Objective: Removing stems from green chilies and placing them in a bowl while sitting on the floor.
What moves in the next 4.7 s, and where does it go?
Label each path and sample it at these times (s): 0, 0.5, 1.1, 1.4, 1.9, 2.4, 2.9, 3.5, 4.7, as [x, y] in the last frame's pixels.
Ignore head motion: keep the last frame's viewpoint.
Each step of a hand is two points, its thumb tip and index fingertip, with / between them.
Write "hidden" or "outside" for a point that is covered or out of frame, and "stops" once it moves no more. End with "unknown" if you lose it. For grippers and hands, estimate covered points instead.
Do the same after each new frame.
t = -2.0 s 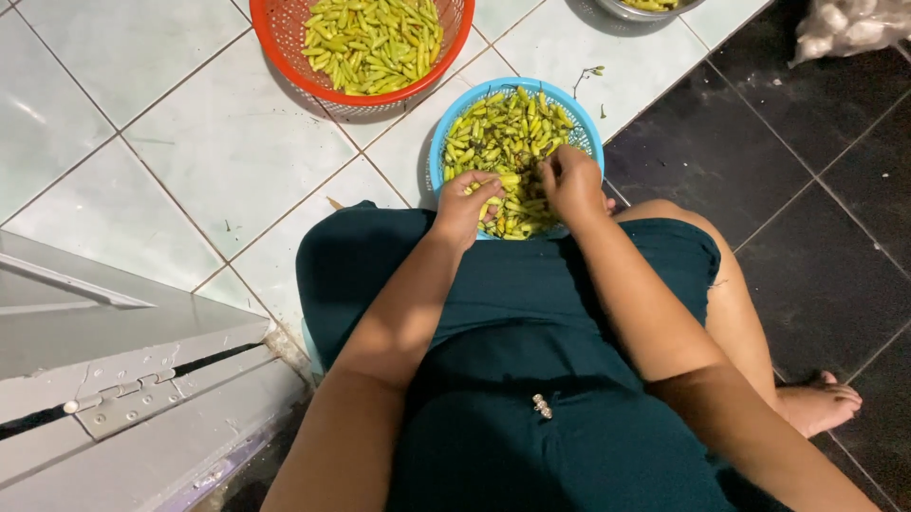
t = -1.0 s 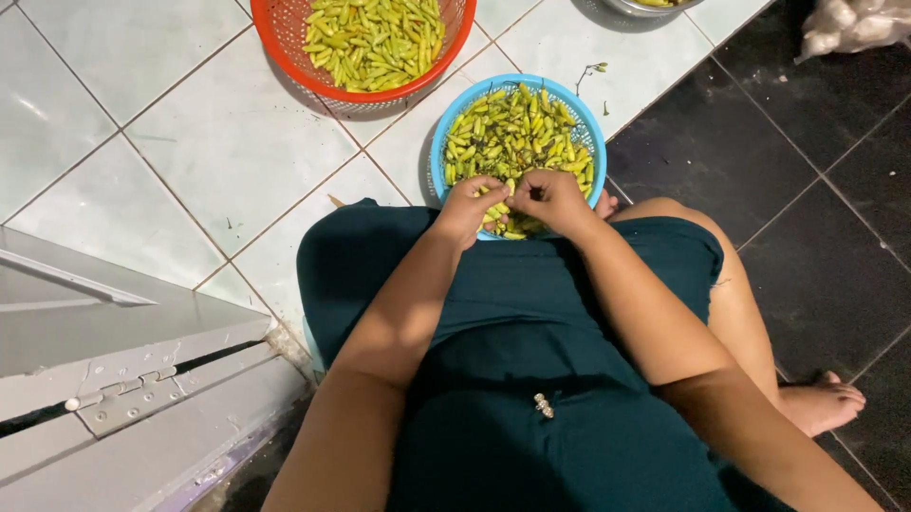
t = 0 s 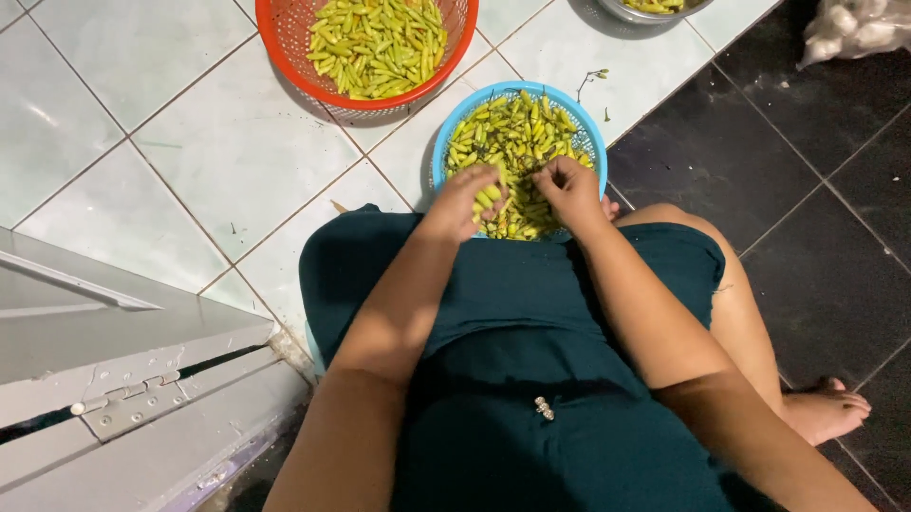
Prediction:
left hand: [496, 168]/[496, 174] [433, 88]/[416, 76] [446, 166]/[444, 157] [446, 169]/[443, 162] [523, 203]/[510, 180] [506, 191]/[495, 211] [471, 184]/[485, 177] [476, 181]/[482, 182] [501, 192]/[505, 196]
right hand: [537, 177]/[543, 180] [549, 181]/[546, 177] [557, 159]/[557, 153] [485, 170]/[481, 163] [520, 176]/[523, 176] [507, 175]/[520, 184] [506, 201]/[512, 183] [501, 204]/[497, 191] [513, 197]/[523, 196]

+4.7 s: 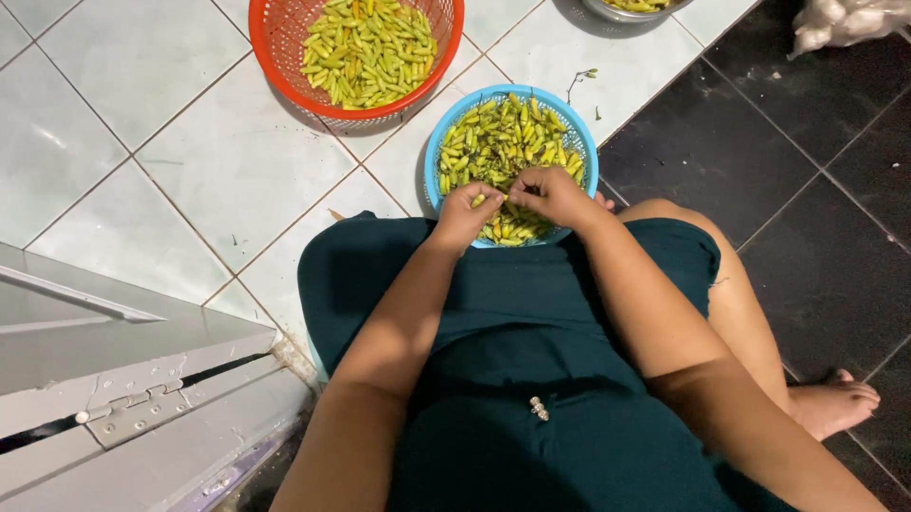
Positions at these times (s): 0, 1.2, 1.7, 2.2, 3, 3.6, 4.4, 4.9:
handful of green chilies: [480, 201] [480, 202] [469, 197] [464, 191] [480, 206] [468, 204] [474, 207] [476, 211]
left hand: [499, 195]/[503, 199] [505, 203]/[503, 200] [487, 194]/[488, 196] [478, 191]/[487, 189] [501, 206]/[498, 204] [481, 193]/[487, 184] [485, 184]/[487, 186] [497, 195]/[494, 198]
right hand: [510, 200]/[520, 198] [516, 195]/[518, 198] [512, 184]/[519, 170] [508, 190]/[508, 190] [508, 192]/[507, 168] [584, 87]/[574, 79] [544, 191]/[540, 171] [498, 200]/[504, 196]

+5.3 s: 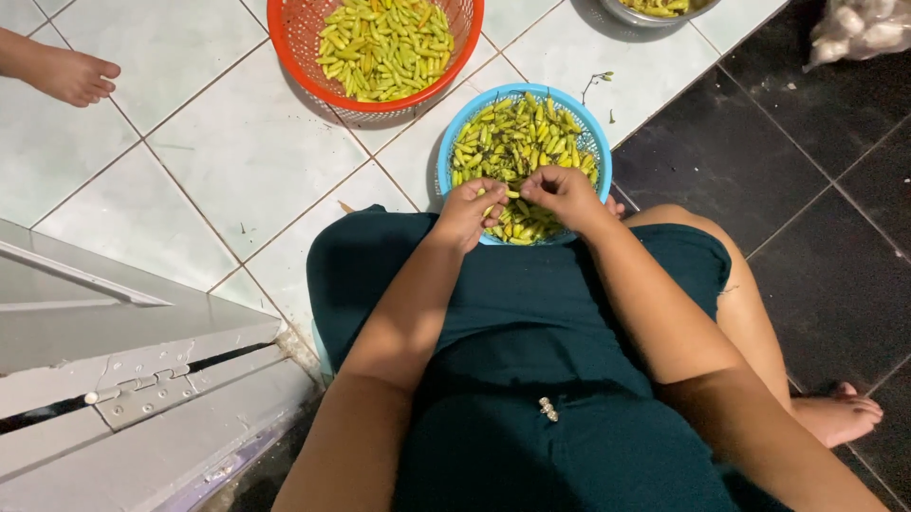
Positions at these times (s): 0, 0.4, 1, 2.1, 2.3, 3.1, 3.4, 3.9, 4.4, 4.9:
handful of green chilies: [487, 203] [483, 204] [488, 205] [480, 210] [490, 211] [481, 193] [472, 195] [460, 186] [458, 197] [455, 196]
left hand: [504, 187]/[504, 188] [494, 183]/[495, 185] [492, 182]/[494, 184] [484, 179]/[484, 178] [504, 189]/[507, 188] [502, 190]/[502, 193] [474, 175]/[476, 178] [422, 161]/[458, 161] [456, 177]/[450, 166] [435, 167]/[456, 171]
right hand: [524, 193]/[527, 192] [533, 173]/[541, 167] [519, 194]/[531, 187] [521, 208]/[526, 198] [524, 197]/[526, 185] [512, 182]/[526, 193] [514, 223]/[522, 213] [514, 248]/[515, 241] [515, 242]/[514, 226] [497, 249]/[498, 233]

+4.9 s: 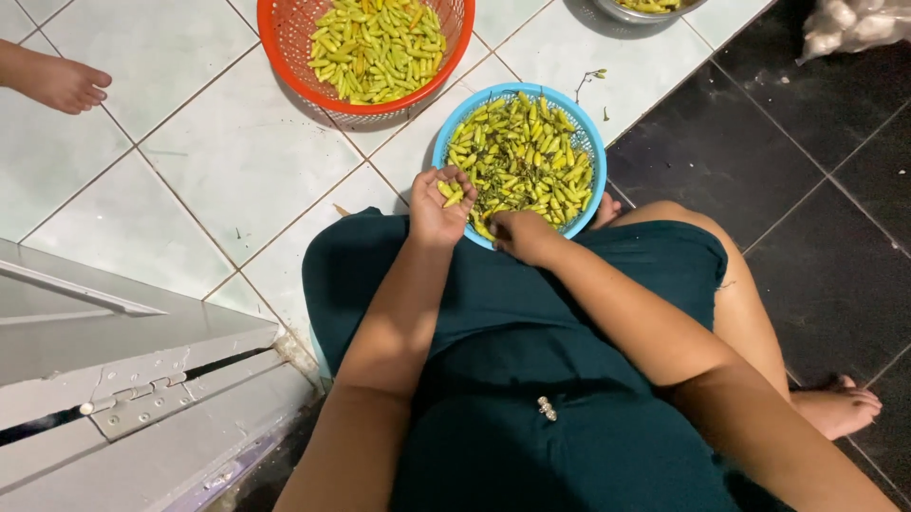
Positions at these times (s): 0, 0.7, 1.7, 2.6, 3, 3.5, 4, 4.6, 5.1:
handful of green chilies: [451, 193] [453, 192] hidden [479, 198] [489, 199] [494, 200] [494, 200] [492, 198] [493, 206]
single green chili: hidden [416, 164] [403, 135] hidden hidden hidden hidden hidden hidden
single green chili: hidden hidden hidden hidden [548, 154] [513, 184] [511, 184] hidden hidden
left hand: [431, 165]/[452, 168] [444, 168]/[449, 166] [407, 146]/[415, 152] [474, 168]/[488, 164] [491, 170]/[500, 167] [505, 178]/[507, 182] [505, 180]/[507, 184] [494, 173]/[505, 171] [502, 180]/[508, 180]
right hand: [494, 246]/[494, 230] [484, 211]/[487, 203] [562, 172]/[566, 160] [559, 157]/[555, 142] [556, 161]/[562, 148] [523, 181]/[526, 174] [523, 165]/[532, 165] [564, 151]/[563, 148] [551, 165]/[556, 158]

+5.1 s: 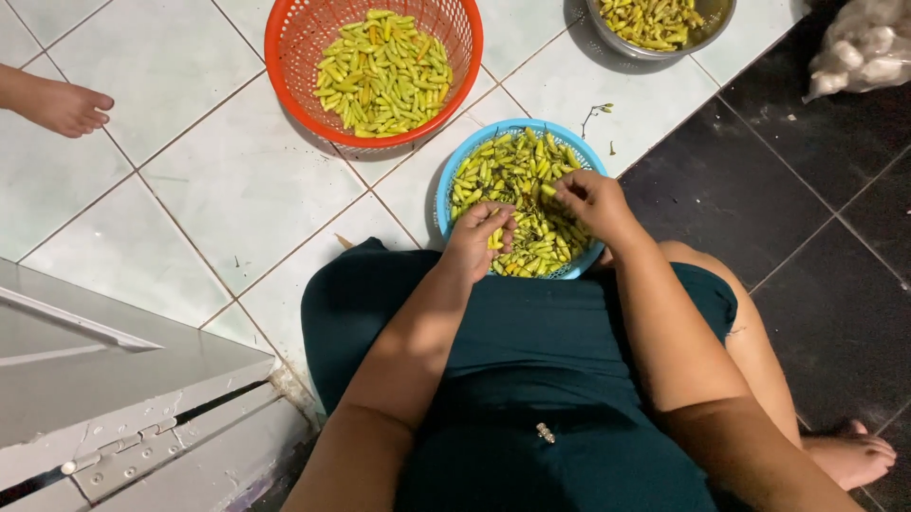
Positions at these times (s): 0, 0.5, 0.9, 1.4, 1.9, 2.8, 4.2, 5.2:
single green chili: [548, 189] [522, 220] [522, 222] hidden hidden hidden hidden hidden
left hand: [507, 211]/[513, 210] [512, 218]/[516, 220] [518, 222]/[522, 224] [514, 215]/[519, 218] [512, 209]/[512, 214] [513, 213]/[514, 213] [512, 212]/[518, 210] [523, 226]/[524, 229]
right hand: [556, 196]/[560, 190] [533, 217]/[534, 211] [527, 216]/[533, 215] [556, 199]/[563, 194] [547, 203]/[551, 189] [527, 218]/[534, 218] [545, 173]/[551, 170] [529, 219]/[538, 220]

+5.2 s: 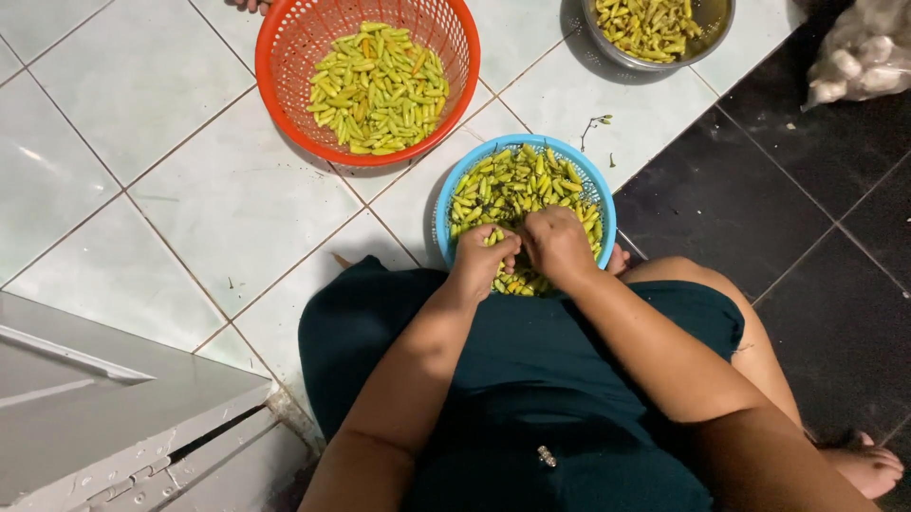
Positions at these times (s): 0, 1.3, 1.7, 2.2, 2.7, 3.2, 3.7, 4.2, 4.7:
left hand: [516, 239]/[518, 242] [519, 232]/[518, 230] [512, 228]/[513, 227] [499, 226]/[504, 221] [499, 222]/[502, 222] [509, 227]/[506, 229] [490, 221]/[486, 228] [340, 99]/[353, 99] [399, 192]/[398, 183]
right hand: [522, 233]/[531, 233] [524, 237]/[525, 229] [536, 225]/[538, 227] [569, 189]/[579, 184] [536, 222]/[540, 215] [531, 232]/[534, 229] [549, 204]/[556, 206] [550, 216]/[548, 203] [572, 192]/[576, 185]

